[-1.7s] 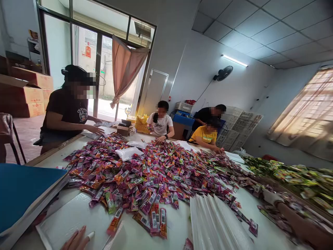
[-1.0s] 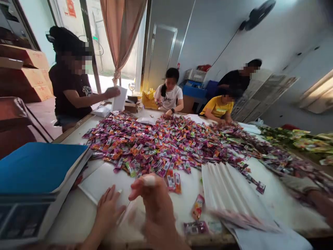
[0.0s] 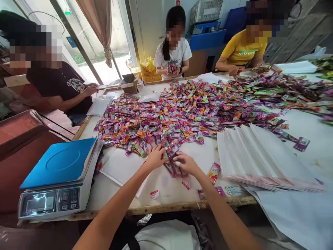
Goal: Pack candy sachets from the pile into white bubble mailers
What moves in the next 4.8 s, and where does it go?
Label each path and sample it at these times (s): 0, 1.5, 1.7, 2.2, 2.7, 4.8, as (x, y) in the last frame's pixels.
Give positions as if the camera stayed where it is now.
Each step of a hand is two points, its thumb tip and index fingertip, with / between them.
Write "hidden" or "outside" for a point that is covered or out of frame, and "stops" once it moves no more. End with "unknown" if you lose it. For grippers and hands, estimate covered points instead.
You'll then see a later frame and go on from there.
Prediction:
bunch of candy sachets: (172, 160) (147, 132) (164, 152) (134, 145) (144, 145) hidden
left hand: (167, 160)/(167, 151) (153, 138)/(153, 138) (167, 162)/(161, 157) (145, 146)/(142, 150) (152, 149)/(150, 149) unknown
right hand: (176, 163)/(172, 159) (188, 138)/(186, 134) (172, 152)/(172, 150) (192, 154)/(193, 152) (191, 167)/(192, 166) (185, 179)/(186, 177)

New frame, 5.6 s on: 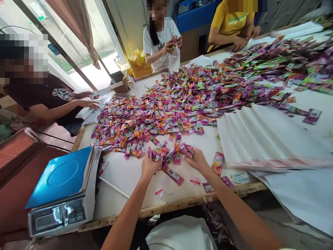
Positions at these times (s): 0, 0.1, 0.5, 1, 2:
bunch of candy sachets: (155, 154) (155, 154) (158, 154) (137, 156) (143, 166)
left hand: (161, 160)/(158, 157) (161, 159)/(158, 157) (158, 159)/(157, 158) (149, 156)/(145, 153) (150, 165)/(148, 165)
right hand: (187, 155)/(187, 153) (187, 148)/(186, 147) (184, 139)/(183, 136) (191, 115)/(193, 114) unknown

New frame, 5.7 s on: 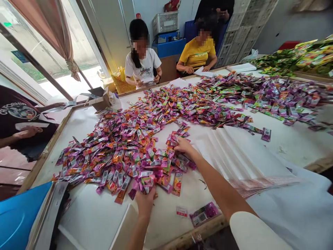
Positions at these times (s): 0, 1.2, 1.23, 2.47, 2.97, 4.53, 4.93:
bunch of candy sachets: (145, 181) (156, 145) (161, 145) (154, 186) (189, 178) (130, 245) (142, 239)
left hand: (155, 184)/(152, 188) (165, 150)/(162, 152) (169, 150)/(166, 152) (162, 194)/(158, 184) (164, 163)/(161, 163) outside/(136, 218) (121, 242)/(128, 222)
right hand: (175, 149)/(175, 145) (175, 137)/(176, 133) (174, 137)/(174, 133) unknown

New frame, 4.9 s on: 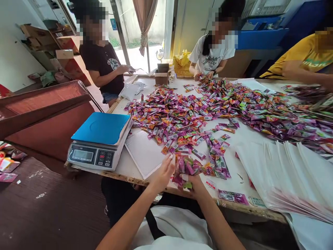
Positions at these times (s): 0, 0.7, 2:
white bubble mailer: (146, 153) (146, 153) (146, 143)
bunch of candy sachets: (185, 171) (173, 153) hidden
left hand: (173, 163)/(174, 159) (167, 163)/(169, 163) (168, 155)/(170, 157)
right hand: (180, 174)/(180, 167) (177, 159)/(181, 148) unknown

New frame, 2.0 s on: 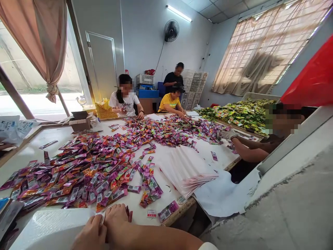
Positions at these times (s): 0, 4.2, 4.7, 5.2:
white bubble mailer: (56, 231) outside outside (88, 234)
bunch of candy sachets: hidden outside (76, 234) (92, 224)

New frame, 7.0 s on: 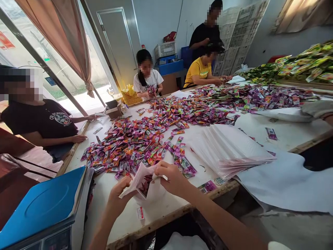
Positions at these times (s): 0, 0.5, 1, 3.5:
white bubble mailer: (147, 186) (144, 193) (147, 197) (144, 212)
right hand: (163, 177)/(158, 180) (160, 178)/(158, 173) (146, 191)/(140, 189) (151, 227)/(141, 221)

